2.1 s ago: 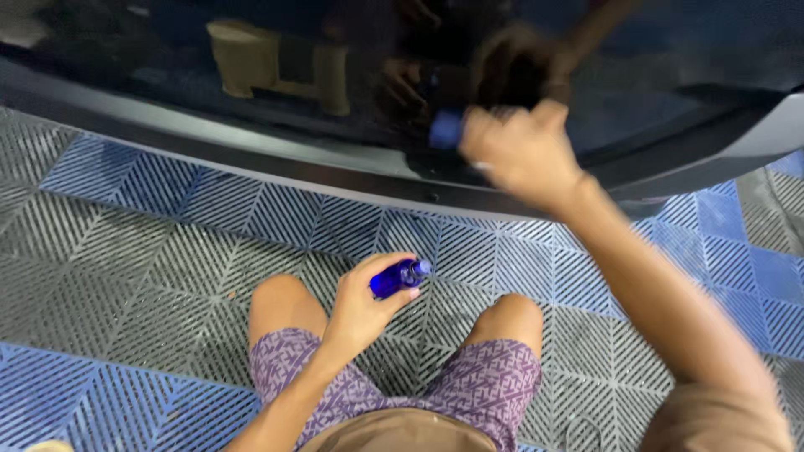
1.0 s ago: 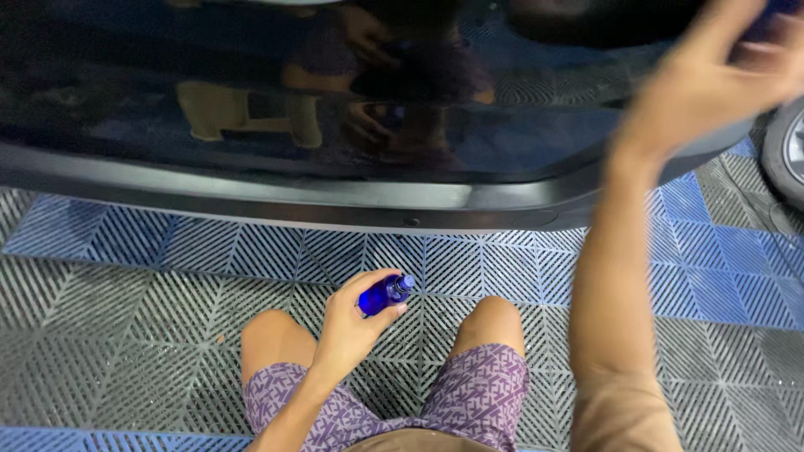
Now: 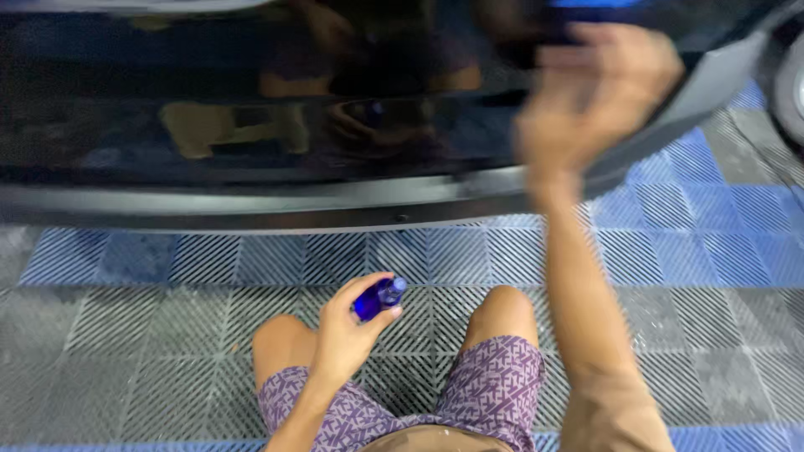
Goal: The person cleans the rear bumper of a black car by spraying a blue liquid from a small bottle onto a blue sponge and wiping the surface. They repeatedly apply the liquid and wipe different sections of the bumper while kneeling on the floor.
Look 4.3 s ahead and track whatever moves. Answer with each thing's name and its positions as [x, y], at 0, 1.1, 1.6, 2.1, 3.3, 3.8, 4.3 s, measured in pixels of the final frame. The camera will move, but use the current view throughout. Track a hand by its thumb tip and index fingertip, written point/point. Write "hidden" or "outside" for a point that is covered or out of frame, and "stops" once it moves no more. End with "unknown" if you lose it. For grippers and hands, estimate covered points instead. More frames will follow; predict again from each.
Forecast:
small blue bottle: [377, 299] [378, 300] [379, 298] [376, 300] [416, 294] [407, 294] [361, 302]
blue applicator sponge: [601, 8] [401, 144] [458, 154] [526, 153] hidden hidden [323, 111]
left hand: [399, 309]/[390, 275] [398, 312]/[389, 279] [399, 313]/[391, 279] [394, 314]/[386, 280] [434, 309]/[427, 274] [425, 310]/[417, 275] [384, 312]/[370, 279]
right hand: [567, 44]/[588, 24] [415, 171]/[413, 158] [454, 169]/[463, 165] [515, 164]/[527, 161] unknown

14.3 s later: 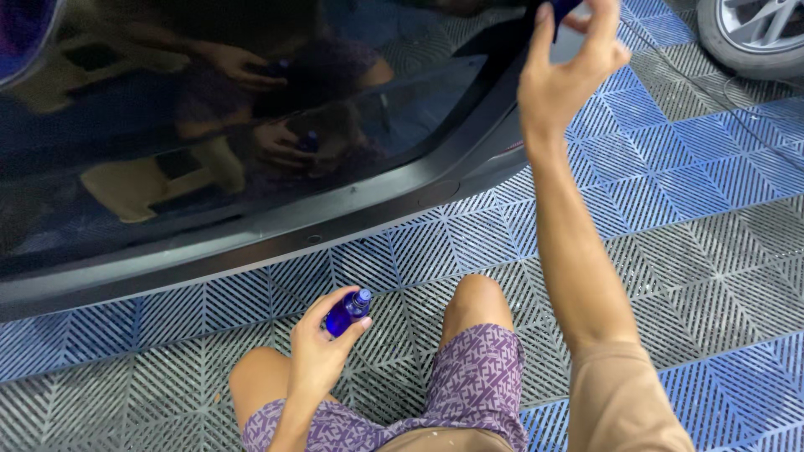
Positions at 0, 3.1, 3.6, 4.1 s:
small blue bottle: [347, 313] [290, 321] [303, 319] [303, 317]
left hand: [368, 321]/[355, 290] [314, 327]/[296, 299] [325, 325]/[310, 295] [324, 324]/[307, 293]
right hand: [542, 12]/outside [266, 42]/[232, 6] [143, 10]/[117, 1] unknown

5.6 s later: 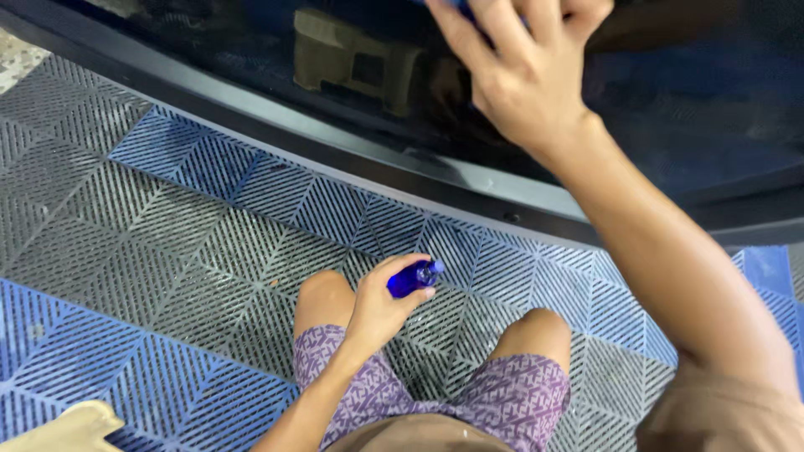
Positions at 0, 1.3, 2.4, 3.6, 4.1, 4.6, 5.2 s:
small blue bottle: [413, 279] [420, 283] [415, 288] [431, 283] [442, 284] [443, 289] [451, 296]
blue applicator sponge: [452, 4] [525, 170] [437, 109] outside outside [632, 67] [728, 137]
left hand: [430, 295]/[424, 260] [437, 300]/[434, 265] [436, 302]/[432, 267] [447, 300]/[446, 266] [459, 301]/[457, 269] [458, 308]/[458, 274] [467, 316]/[467, 282]
right hand: [483, 66]/[452, 36] [544, 190]/[516, 168] [445, 135]/[445, 118] outside [539, 51]/[538, 17] unknown

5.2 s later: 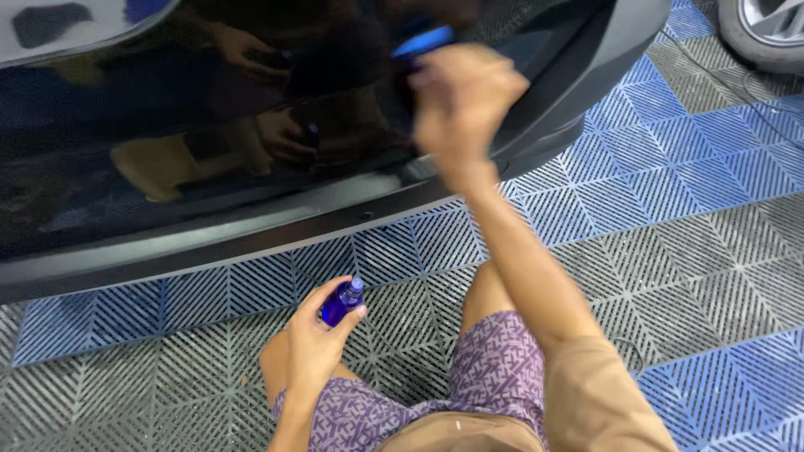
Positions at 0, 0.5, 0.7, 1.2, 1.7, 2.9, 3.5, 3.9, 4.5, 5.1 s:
small blue bottle: [340, 303] [345, 304] [323, 313] [315, 313] [310, 325] [335, 305] [340, 298] [338, 301] [271, 333] [262, 334]
blue applicator sponge: [423, 48] [414, 87] [249, 127] [503, 83] [245, 182] outside hidden hidden outside outside
left hand: [363, 311]/[349, 282] [367, 311]/[352, 280] [343, 326]/[324, 299] [331, 334]/[312, 310] [335, 327]/[316, 297] [359, 312]/[344, 282] [361, 306]/[347, 275] [361, 309]/[345, 277] [296, 336]/[272, 309] [287, 336]/[262, 308]
right hand: [431, 80]/[429, 65] [404, 113]/[415, 98] [257, 151]/[249, 137] [478, 95]/[497, 78] [260, 196]/[247, 186] outside unknown

